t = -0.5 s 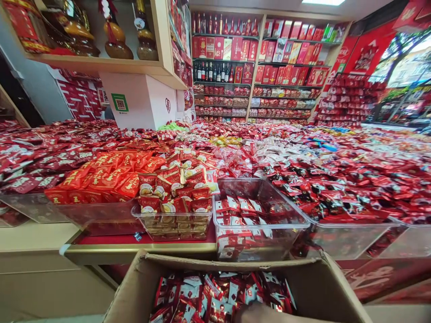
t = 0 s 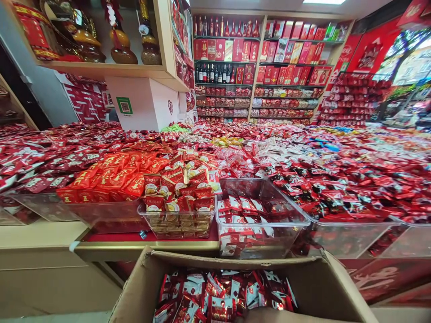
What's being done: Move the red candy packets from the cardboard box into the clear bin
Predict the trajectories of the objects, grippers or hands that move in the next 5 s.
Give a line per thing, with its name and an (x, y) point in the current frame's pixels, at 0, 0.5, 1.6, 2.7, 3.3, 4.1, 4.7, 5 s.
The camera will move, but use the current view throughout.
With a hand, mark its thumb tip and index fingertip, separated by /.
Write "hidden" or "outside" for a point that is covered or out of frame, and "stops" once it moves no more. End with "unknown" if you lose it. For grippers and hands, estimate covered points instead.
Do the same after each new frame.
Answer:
red and white candy packet: hidden hidden hidden hidden hidden (225, 255) (227, 243) (224, 254)

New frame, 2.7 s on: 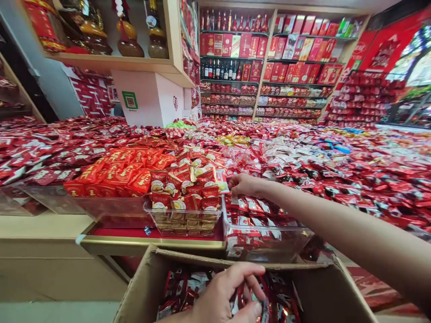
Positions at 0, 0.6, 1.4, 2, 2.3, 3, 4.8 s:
red and white candy packet: hidden hidden (234, 259) (237, 246) (234, 258) (231, 208) hidden
left hand: (255, 316)/(264, 272) outside/(277, 305) (223, 240)/(230, 236) (237, 249)/(233, 236) (221, 244)/(227, 228) (261, 321)/(270, 307) unknown
right hand: (234, 195)/(228, 194) (229, 206)/(228, 197) (245, 271)/(228, 257) (250, 263)/(241, 260) (245, 280)/(235, 265) (240, 220)/(236, 218) unknown

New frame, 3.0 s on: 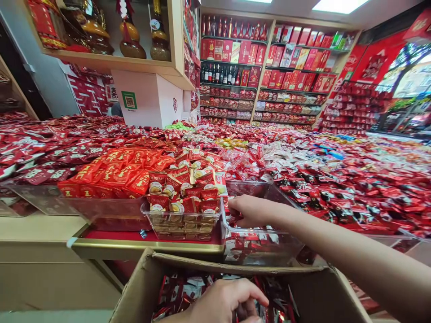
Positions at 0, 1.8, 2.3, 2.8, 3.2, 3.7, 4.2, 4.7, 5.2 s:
red and white candy packet: hidden hidden hidden (257, 281) (268, 274) (254, 258) (267, 230) (240, 196) (234, 202)
red and white candy packet: hidden hidden hidden hidden (254, 308) (245, 295) (243, 292) (244, 295) (249, 295)

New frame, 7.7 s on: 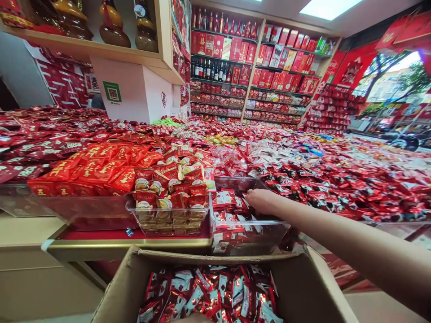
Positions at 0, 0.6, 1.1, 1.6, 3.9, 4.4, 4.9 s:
red and white candy packet: hidden hidden (247, 259) (247, 247) hidden (257, 200) (257, 200)
right hand: (253, 202)/(251, 204) (222, 280)/(233, 284) (245, 271)/(234, 248) (252, 249)/(252, 246) (243, 196)/(242, 194) outside/(232, 317) (249, 278)/(248, 278)

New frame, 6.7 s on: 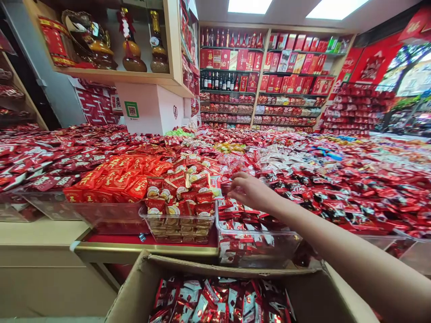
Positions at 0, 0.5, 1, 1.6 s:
red and white candy packet: hidden hidden (239, 304) (246, 268)
right hand: (229, 196)/(231, 195) (249, 207)/(248, 210) (257, 290)/(250, 276) (262, 270)/(265, 275)

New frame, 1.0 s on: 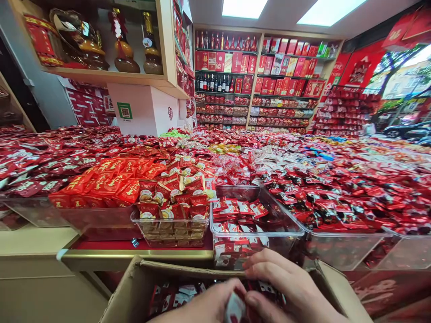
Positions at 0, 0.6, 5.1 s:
red and white candy packet: (234, 308) (240, 271) hidden
left hand: outside/(259, 309) (247, 295)/(240, 256) unknown
right hand: (251, 294)/(244, 280) (257, 273)/(259, 278) (236, 195)/(237, 197)

